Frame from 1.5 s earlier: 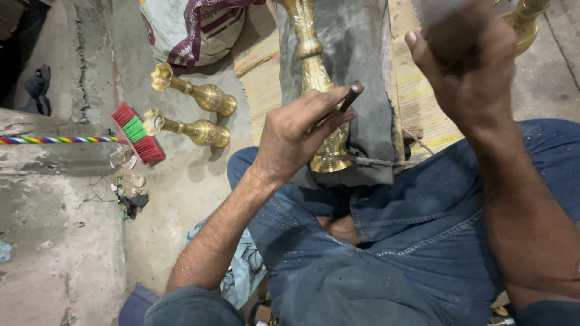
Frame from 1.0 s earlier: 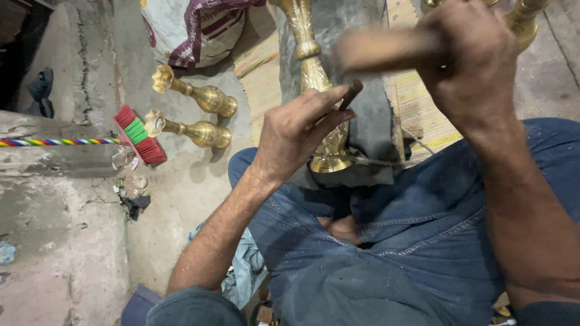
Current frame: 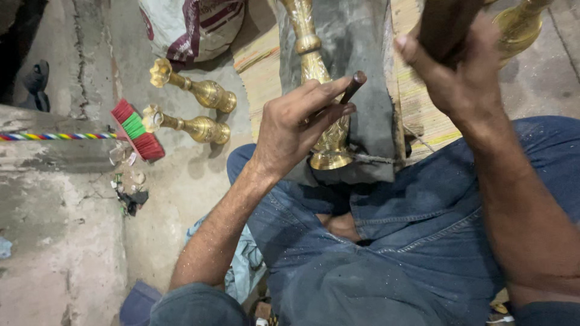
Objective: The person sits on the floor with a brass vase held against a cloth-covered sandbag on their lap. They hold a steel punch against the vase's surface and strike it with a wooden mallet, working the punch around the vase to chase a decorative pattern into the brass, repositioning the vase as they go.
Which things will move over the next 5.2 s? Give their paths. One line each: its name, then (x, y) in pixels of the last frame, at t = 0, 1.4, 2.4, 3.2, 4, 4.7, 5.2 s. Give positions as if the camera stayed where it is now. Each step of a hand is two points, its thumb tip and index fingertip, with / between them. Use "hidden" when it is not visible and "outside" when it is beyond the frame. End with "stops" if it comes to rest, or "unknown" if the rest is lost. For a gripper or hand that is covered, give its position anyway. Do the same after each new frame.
dark steel punch: (350, 91) (347, 84) (337, 90) hidden (270, 48) (320, 51) (327, 61)
wooden mallet: (449, 25) (397, 41) (391, 50) (394, 48) outside outside outside
left hand: (348, 117)/(351, 78) (347, 108)/(348, 70) (347, 102)/(346, 77) (345, 99)/(340, 81) (287, 65)/(278, 32) (325, 76)/(324, 46) (330, 86)/(324, 57)
right hand: (403, 51)/(416, 47) (413, 26)/(424, 15) (403, 22)/(419, 22) (400, 26)/(417, 22) outside (352, 10)/outside outside

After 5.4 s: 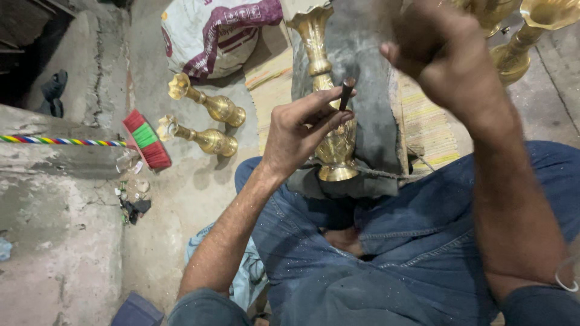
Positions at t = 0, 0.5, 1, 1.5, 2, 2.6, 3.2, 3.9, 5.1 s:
dark steel punch: (345, 98) (345, 97) (345, 91) (346, 88) (346, 88) (347, 84) (346, 83) stops
wooden mallet: (412, 27) (379, 59) (385, 37) (419, 30) (378, 55) (417, 33) (417, 32) (411, 37) (406, 36)
left hand: (345, 120)/(342, 90) (347, 119)/(345, 92) (348, 115)/(348, 84) (347, 112)/(346, 81) (347, 113)/(344, 84) (347, 108)/(346, 79) (346, 104)/(346, 73) stops
right hand: (387, 55)/(405, 43) (400, 54)/(401, 36) (400, 50)/(404, 27) (378, 58)/(394, 46) (392, 64)/(400, 46) (388, 61)/(403, 27) (394, 53)/(406, 19) (385, 63)/(395, 43) (394, 66)/(402, 43)

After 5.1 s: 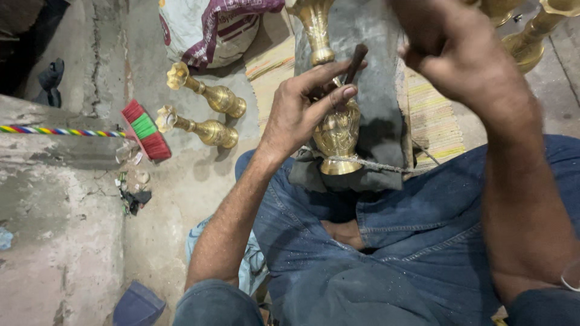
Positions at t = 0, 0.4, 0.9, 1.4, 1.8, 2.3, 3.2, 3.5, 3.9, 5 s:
dark steel punch: (353, 69) (352, 67) (270, 70) (297, 42) (290, 81) (333, 71) (344, 63) stops
wooden mallet: (419, 23) (407, 19) (341, 77) (362, 78) (384, 37) outside (389, 1) outside (406, 15) (392, 14)
left hand: (352, 93)/(352, 62) (348, 95)/(347, 64) (273, 67)/(269, 52) (304, 48)/(303, 30) (303, 89)/(296, 70) (344, 91)/(337, 65) (356, 81)/(342, 72) (359, 81)/(346, 67) (356, 86)/(348, 61) (357, 83)/(347, 70)
right hand: (405, 55)/(415, 30) (412, 56)/(407, 13) (335, 121)/(353, 73) (344, 121)/(354, 67) (373, 74)/(395, 52) (385, 21)/outside (406, 19)/outside (409, 15)/outside (432, 27)/(435, 2) (416, 23)/outside

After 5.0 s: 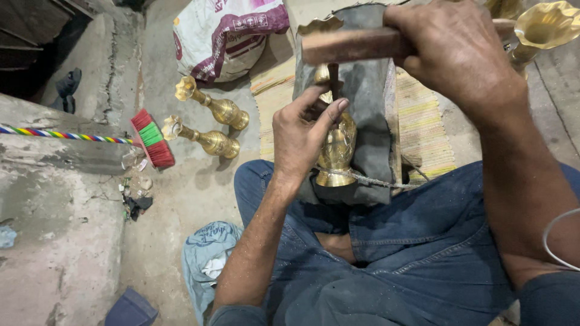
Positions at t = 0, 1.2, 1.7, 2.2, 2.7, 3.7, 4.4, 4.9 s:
wooden mallet: (376, 43) (372, 51) (372, 53) (372, 39) (370, 42) (369, 36) (377, 29) (372, 53)
right hand: (397, 52)/(396, 29) (398, 64)/(395, 37) (397, 59)/(394, 37) (396, 57)/(396, 35) (392, 63)/(390, 48) (386, 59)/(388, 34) (379, 66)/(386, 46) (397, 62)/(394, 41)

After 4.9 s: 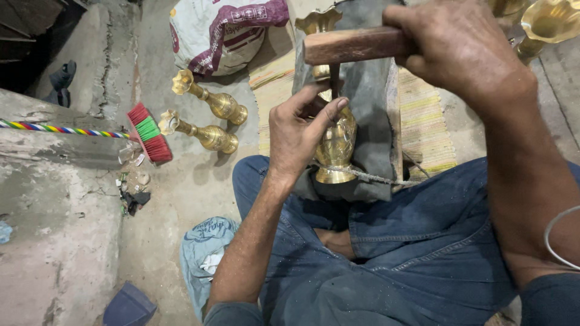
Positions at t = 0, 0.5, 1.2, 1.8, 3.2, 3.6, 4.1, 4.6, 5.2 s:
dark steel punch: (334, 85) (334, 86) (332, 84) (333, 87) (315, 83) (328, 75) stops
wooden mallet: (376, 43) (374, 26) (390, 17) (374, 22) (377, 40) (376, 26) (371, 19) (380, 7) (376, 24)
left hand: (343, 103)/(334, 89) (342, 107)/(334, 86) (340, 104)/(334, 82) (339, 107)/(335, 83) (324, 98)/(317, 70) (336, 91)/(335, 72) (339, 93)/(338, 72) (337, 95)/(336, 74) (338, 93)/(334, 78)
right hand: (402, 53)/(400, 31) (391, 52)/(392, 21) (383, 50)/(397, 28) (383, 51)/(387, 26) (403, 52)/(401, 28) (382, 50)/(387, 21) (386, 40)/(394, 14) (388, 46)/(394, 6) (391, 52)/(396, 24)

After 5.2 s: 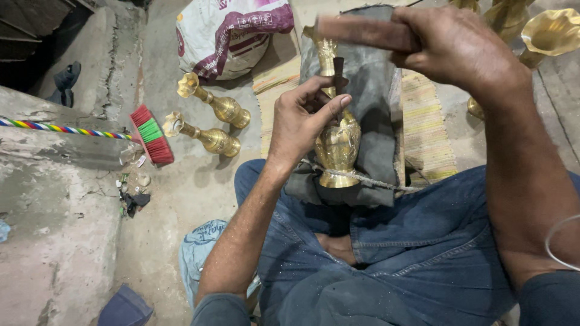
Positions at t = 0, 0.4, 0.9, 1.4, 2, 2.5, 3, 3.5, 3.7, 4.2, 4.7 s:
wooden mallet: (382, 34) (379, 43) (383, 37) (387, 29) (394, 22) (379, 44) (371, 40) (413, 4) (375, 34) (382, 20) (384, 19)
left hand: (346, 99)/(342, 84) (344, 99)/(342, 81) (345, 99)/(344, 82) (345, 100)/(343, 82) (342, 100)/(343, 82) (342, 99)/(342, 83) (331, 101)/(334, 84) stops
right hand: (396, 61)/(402, 34) (399, 61)/(403, 39) (399, 58)/(402, 33) (391, 67)/(395, 42) (395, 57)/(407, 39) (401, 57)/(401, 34) (383, 59)/(389, 33) (392, 30)/(409, 28) (398, 48)/(404, 28) (383, 57)/(392, 30) (388, 55)/(401, 35)

